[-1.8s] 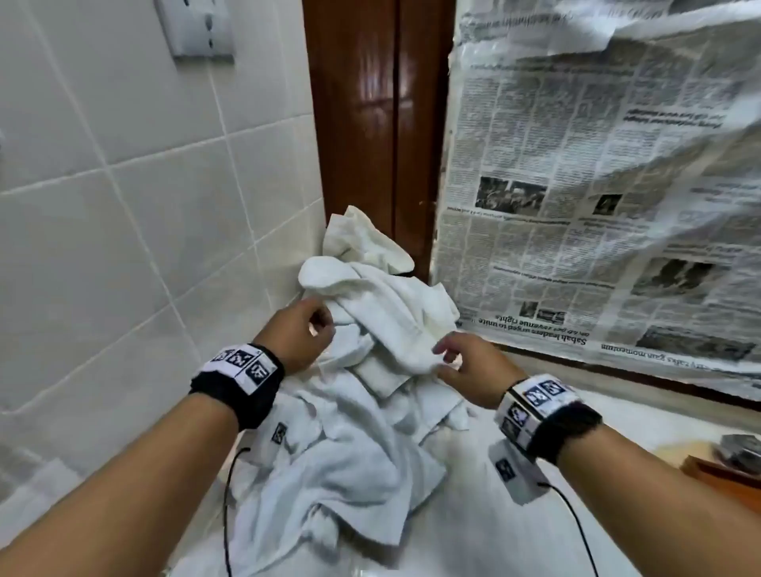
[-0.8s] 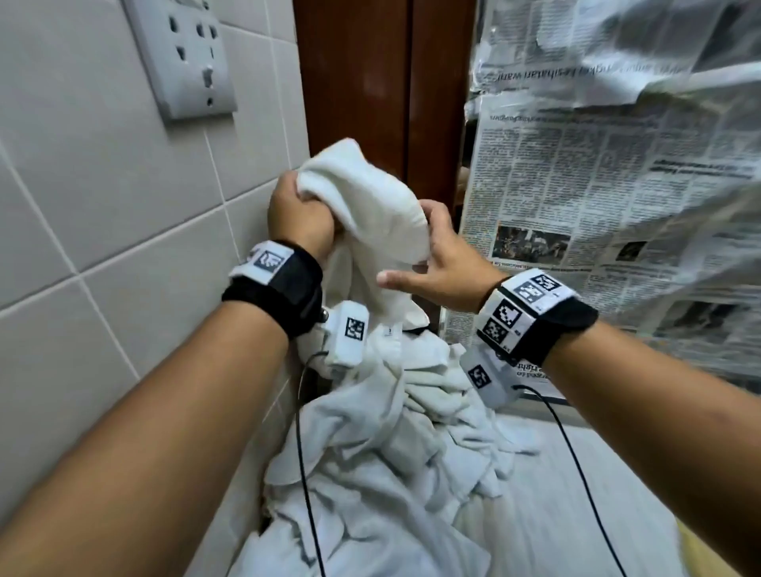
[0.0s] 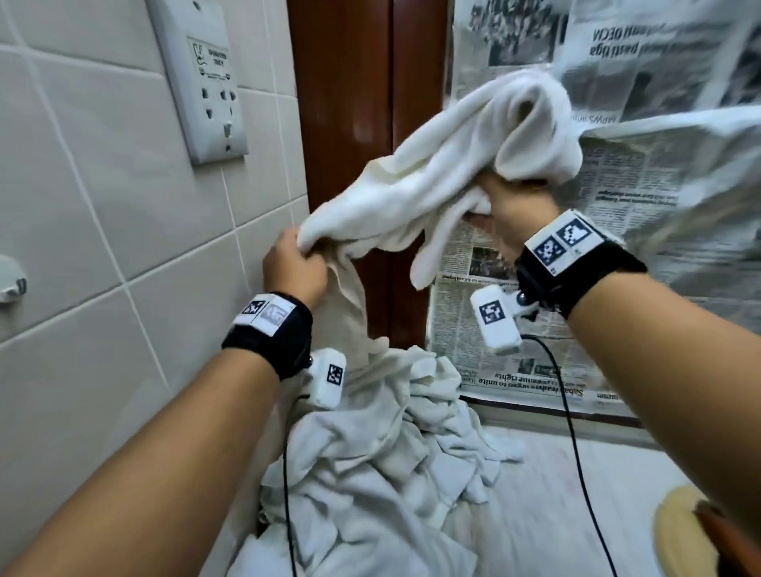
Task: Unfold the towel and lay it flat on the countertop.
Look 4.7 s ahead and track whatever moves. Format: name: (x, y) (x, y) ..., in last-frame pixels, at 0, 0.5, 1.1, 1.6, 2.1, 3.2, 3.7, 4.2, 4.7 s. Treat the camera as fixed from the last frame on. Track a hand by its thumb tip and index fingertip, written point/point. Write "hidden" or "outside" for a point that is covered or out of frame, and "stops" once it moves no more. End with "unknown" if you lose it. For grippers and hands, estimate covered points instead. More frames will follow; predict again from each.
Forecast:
white hand towel: (434, 167) (370, 303) (408, 386) outside outside outside outside (482, 401) (336, 211)
left hand: (314, 248)/(314, 236) (295, 230)/(310, 219) (389, 332)/(396, 312) outside/(582, 538) outside outside outside (437, 488)/(438, 490) (335, 227)/(323, 181)
right hand: (474, 174)/(478, 169) (418, 261)/(422, 263) (426, 369)/(416, 330) outside unknown

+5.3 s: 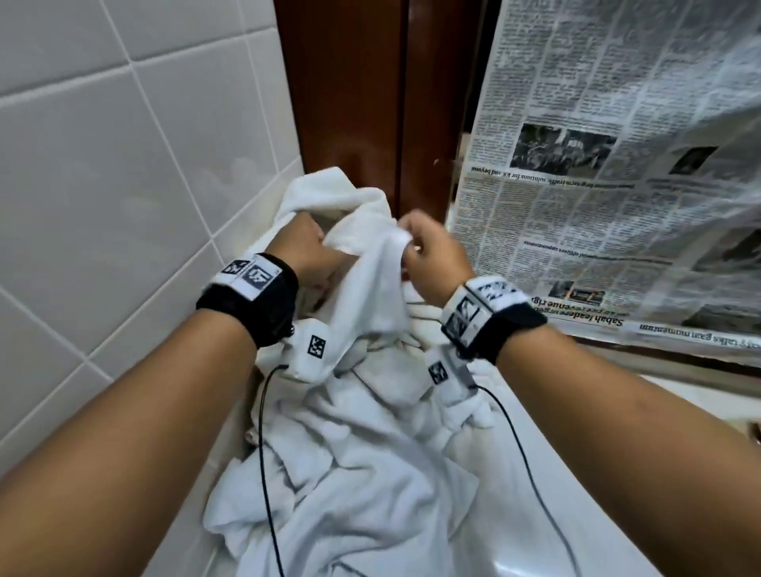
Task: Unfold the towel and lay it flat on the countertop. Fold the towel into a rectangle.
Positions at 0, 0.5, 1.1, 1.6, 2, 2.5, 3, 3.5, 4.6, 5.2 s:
white hand towel with small label: (369, 297) (381, 231) outside hidden hidden outside outside (608, 558) (555, 534) outside
left hand: (351, 249)/(328, 258) (356, 249)/(342, 232) outside unknown
right hand: (404, 244)/(394, 243) outside outside unknown

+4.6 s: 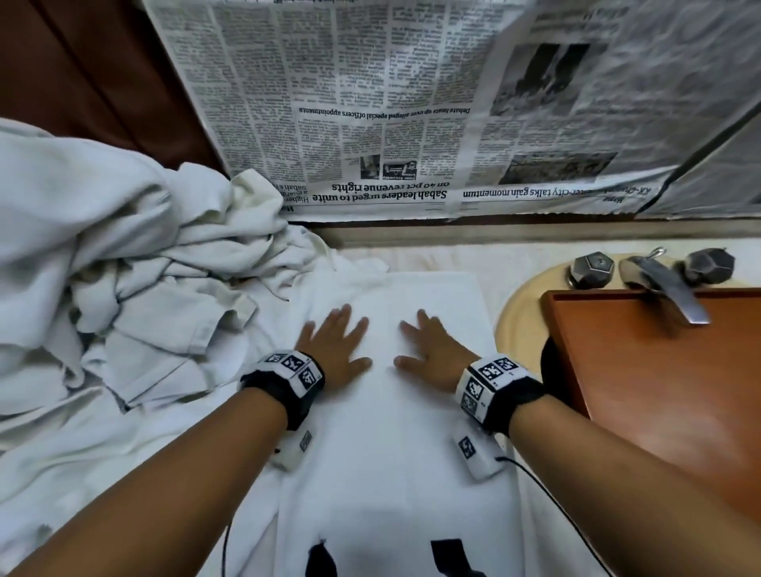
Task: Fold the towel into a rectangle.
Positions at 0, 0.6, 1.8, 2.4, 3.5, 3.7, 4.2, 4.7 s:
white hand towel with small label: (398, 416) (400, 464) (426, 525) (415, 512) (406, 479) (402, 476) (397, 466) (402, 440)
left hand: (369, 356)/(364, 317) (378, 453)/(369, 397) outside/(359, 551) outside (387, 542)/(359, 475) (361, 542)/(323, 466) (346, 468)/(314, 404) (372, 406)/(357, 354)
right hand: (399, 357)/(405, 317) (444, 448)/(446, 390) outside outside/(483, 564) (424, 547)/(430, 476) (461, 519)/(468, 451) (420, 485)/(425, 411) (391, 433)/(405, 361)

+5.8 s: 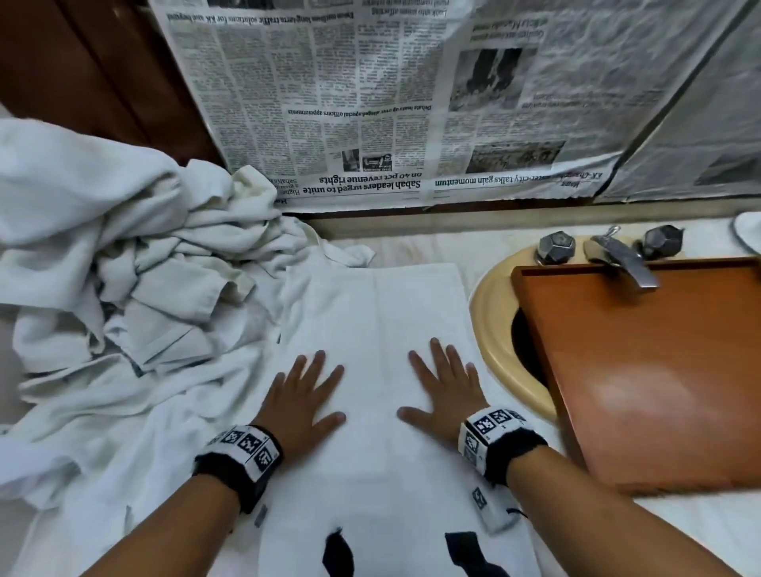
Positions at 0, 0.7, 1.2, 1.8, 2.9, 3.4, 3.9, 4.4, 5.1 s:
white hand towel with small label: (386, 410) (389, 448) (392, 467) (392, 467) (394, 470) (353, 493) (351, 448) (337, 461) (331, 449)
left hand: (346, 414)/(336, 363) (329, 522)/(290, 464) outside/(274, 535) outside/(271, 563) outside/(307, 544) (312, 533)/(312, 553) (342, 541)/(315, 553) outside (230, 568)/outside
right hand: (401, 411)/(414, 352) (462, 524)/(473, 455) outside/(510, 532) outside/(522, 537) outside outside (426, 363)/(418, 354) (352, 337)/(352, 312) (347, 310)/(360, 304)

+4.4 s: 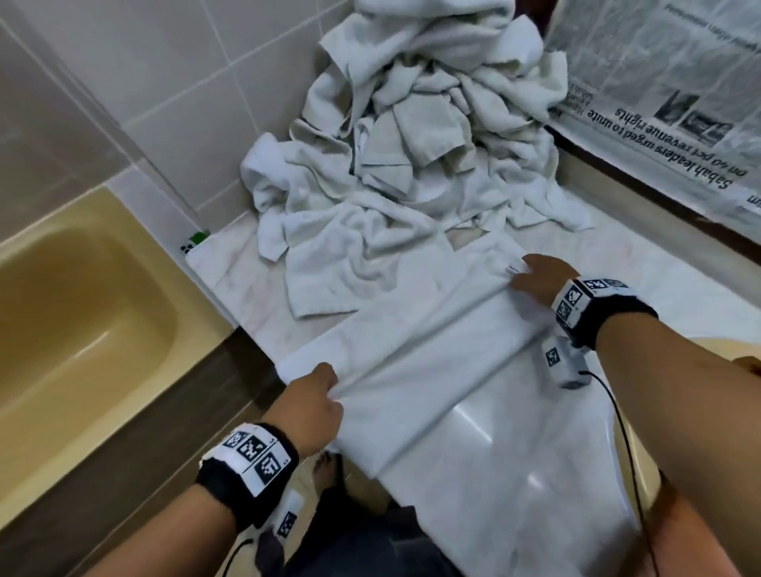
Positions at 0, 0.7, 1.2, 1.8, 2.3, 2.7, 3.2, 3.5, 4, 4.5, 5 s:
white hand towel with small label: (416, 351) (419, 340) (419, 338) (422, 342) (418, 343) (455, 378) (479, 372) (470, 362) (485, 345) (462, 381) (430, 475)
left hand: (332, 398)/(331, 392) (315, 335)/(305, 349) (317, 329)/(307, 338) (368, 387)/(373, 362) (308, 372)/(276, 330) (389, 464)/(402, 415) (461, 385)/(486, 357) (516, 322)/(536, 295) (365, 438)/(420, 396) (321, 444)/(337, 432) (295, 522)/(312, 495)
right hand: (507, 279)/(523, 262) (524, 254)/(538, 260) (528, 252)/(539, 261) (395, 347)/(392, 297) (389, 379)/(403, 304) (445, 418)/(449, 329) (537, 324)/(544, 279) (473, 391)/(474, 387) (407, 419)/(464, 394) (385, 537)/(382, 508) outside

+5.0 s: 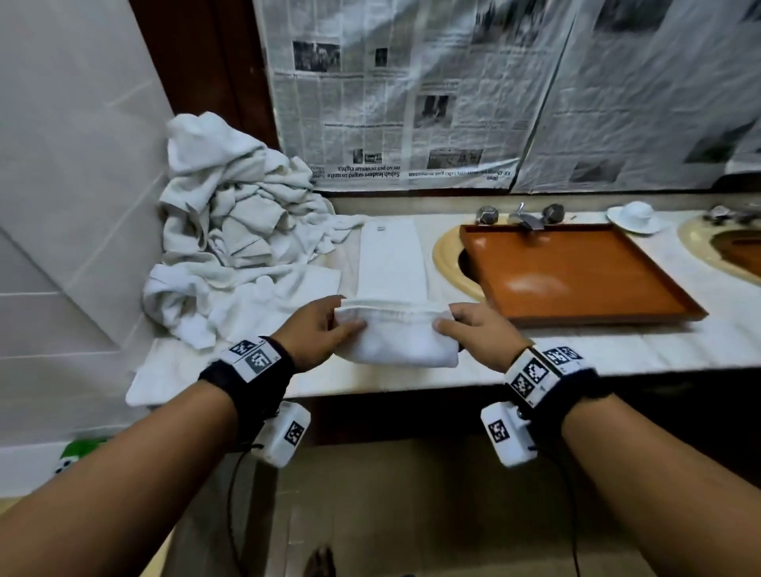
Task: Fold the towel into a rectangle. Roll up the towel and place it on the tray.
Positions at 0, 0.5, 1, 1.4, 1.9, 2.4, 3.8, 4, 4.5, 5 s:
white hand towel with small label: (395, 303) (409, 348) (405, 308) (399, 315) (395, 310) (394, 314) (396, 318) stops
left hand: (363, 320)/(360, 323) (378, 324)/(377, 332) (378, 244)/(381, 256) (375, 260)/(361, 265) (364, 268)/(359, 268) (369, 282)/(366, 261) (364, 424)/(373, 383) (367, 408)/(371, 385) (379, 377)/(376, 375) (373, 359)/(369, 359)
right hand: (435, 322)/(443, 339) (453, 330)/(447, 341) (439, 248)/(436, 258) (416, 273)/(428, 275) (419, 270)/(423, 269) (408, 276)/(411, 262) (445, 394)/(434, 375) (442, 383)/(438, 374) (439, 369)/(432, 366) (437, 363)/(432, 364)

